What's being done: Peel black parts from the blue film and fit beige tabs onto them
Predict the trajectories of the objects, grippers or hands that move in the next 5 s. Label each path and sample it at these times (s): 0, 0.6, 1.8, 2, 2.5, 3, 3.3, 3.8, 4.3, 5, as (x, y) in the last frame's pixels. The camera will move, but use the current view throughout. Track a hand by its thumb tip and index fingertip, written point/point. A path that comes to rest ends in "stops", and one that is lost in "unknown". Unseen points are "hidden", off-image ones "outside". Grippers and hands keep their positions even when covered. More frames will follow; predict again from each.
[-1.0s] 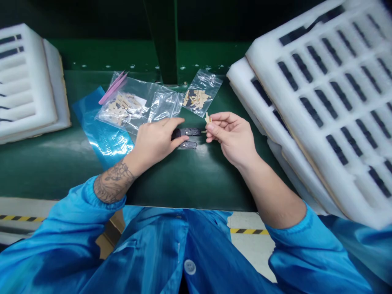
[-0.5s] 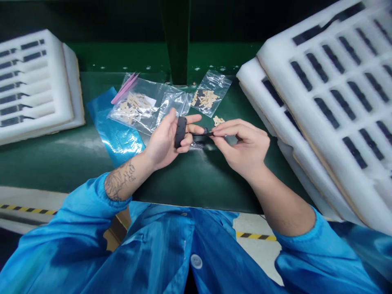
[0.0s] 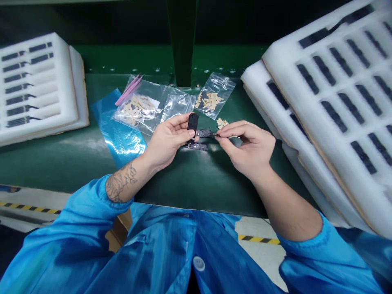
black rectangular plastic part: (192, 125) (196, 130) (192, 131) (186, 134) (192, 130) (191, 129) (190, 128) (192, 129) (193, 130) (194, 131)
left hand: (201, 133)/(200, 117) (198, 138)/(196, 121) (206, 140)/(205, 142) (200, 139)/(204, 136) (207, 141)/(206, 144) (206, 141)/(206, 141) (206, 140)/(205, 140) (207, 142)/(208, 140) (205, 141)/(207, 140) (203, 143)/(206, 143)
right hand: (219, 137)/(221, 140) (218, 138)/(218, 142) (209, 143)/(214, 138) (213, 140)/(210, 135) (210, 144)/(211, 136) (210, 144)/(210, 138) (212, 140)/(211, 139) (210, 142)/(207, 141) (210, 142)/(210, 141) (207, 145)/(207, 144)

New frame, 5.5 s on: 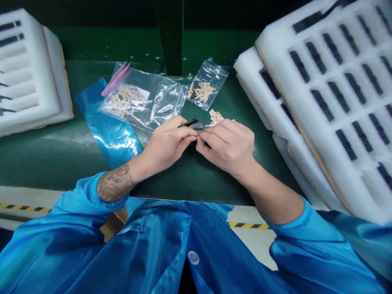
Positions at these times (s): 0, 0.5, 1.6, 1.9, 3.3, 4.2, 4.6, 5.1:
black rectangular plastic part: (189, 124) (183, 121) (188, 127) (183, 124) (174, 116) (182, 123) (174, 117) (180, 128)
beige tab: hidden (197, 131) (202, 137) (205, 133) (217, 142) (209, 155) stops
left hand: (191, 137)/(198, 138) (197, 132)/(196, 134) (193, 138)/(199, 136) (193, 136)/(197, 136) (187, 129)/(188, 132) (195, 136)/(193, 139) (193, 137)/(187, 135) (194, 137)/(195, 134)
right hand: (201, 137)/(200, 142) (199, 138)/(196, 137) (205, 137)/(203, 146) (210, 132)/(207, 136) (213, 141)/(214, 145) (198, 143)/(199, 143) (198, 140)/(200, 140) (196, 143)/(198, 138)

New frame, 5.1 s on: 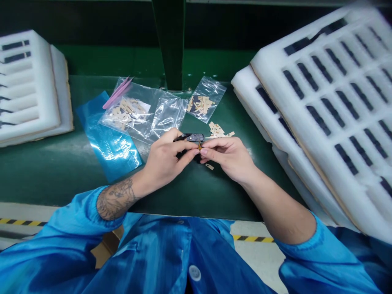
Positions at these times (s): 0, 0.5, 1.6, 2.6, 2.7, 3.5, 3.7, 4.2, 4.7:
black rectangular plastic part: (181, 140) (183, 143) (181, 141) (179, 133) (178, 132) (196, 165) (193, 157) (185, 129) (181, 128)
small black strip with yellow film: (200, 147) (200, 148) (198, 149) (197, 150) (198, 149) (222, 135) (223, 135) (207, 149) (206, 136)
left hand: (195, 149)/(197, 146) (195, 149)/(197, 147) (192, 148)/(197, 150) (188, 149)/(191, 150) (186, 148)/(189, 149) (196, 167)/(191, 170) (194, 164)/(198, 164) (206, 147)/(203, 148) (202, 137)/(198, 138)
right hand: (198, 156)/(199, 150) (196, 158)/(200, 154) (195, 158)/(197, 156) (197, 154)/(198, 155) (198, 153)/(200, 154) (225, 140)/(224, 136) (225, 139)/(224, 135) (208, 152)/(207, 148) (203, 148)/(203, 142)

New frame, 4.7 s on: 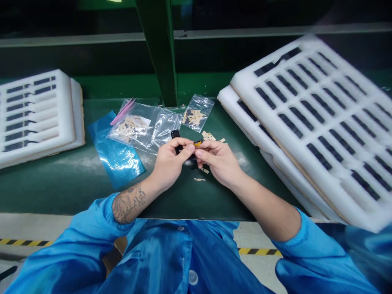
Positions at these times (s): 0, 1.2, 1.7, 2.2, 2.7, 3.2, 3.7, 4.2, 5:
black rectangular plastic part: (176, 138) (190, 133) (205, 131) (199, 132) (201, 132) (201, 132) (201, 142) (202, 143) (201, 154)
small black strip with yellow film: (197, 144) (225, 128) (232, 122) (226, 124) (220, 124) (223, 128) (218, 131) (213, 133) (213, 146)
left hand: (194, 144)/(192, 145) (195, 133)/(195, 133) (203, 145)/(208, 119) (204, 136)/(201, 119) (202, 147)/(204, 120) (198, 134)/(200, 126) (204, 138)/(198, 128) (206, 137)/(200, 129) (199, 148)/(207, 147)
right hand: (195, 153)/(196, 149) (226, 128)/(226, 131) (233, 123)/(232, 126) (224, 130)/(225, 127) (222, 133)/(222, 127) (223, 131)/(228, 124) (215, 136)/(219, 133) (213, 136)/(215, 135) (214, 146)/(221, 142)

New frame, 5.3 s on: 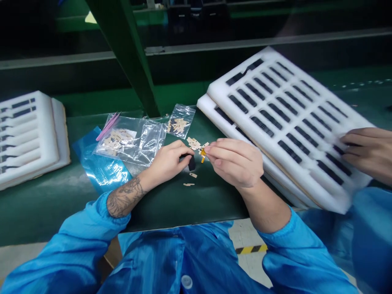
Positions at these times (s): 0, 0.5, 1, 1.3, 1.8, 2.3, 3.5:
left hand: (189, 156)/(193, 155) (201, 154)/(206, 152) (200, 157)/(205, 152) (202, 159)/(206, 154) (204, 156)/(203, 153) (203, 160)/(203, 152) (201, 154)/(198, 153)
right hand: (204, 164)/(213, 166) (203, 164)/(211, 169) (204, 156)/(218, 162) (204, 158)/(217, 167) (204, 156)/(217, 165) (204, 155)/(220, 160) (205, 154)/(221, 159)

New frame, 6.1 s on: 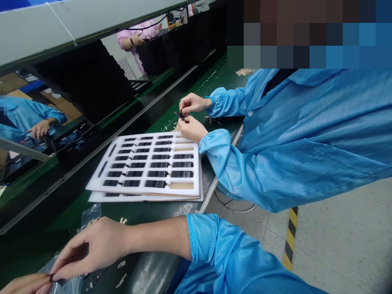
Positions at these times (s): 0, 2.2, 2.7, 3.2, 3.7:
small black strip with yellow film: hidden hidden hidden (56, 270) (71, 274)

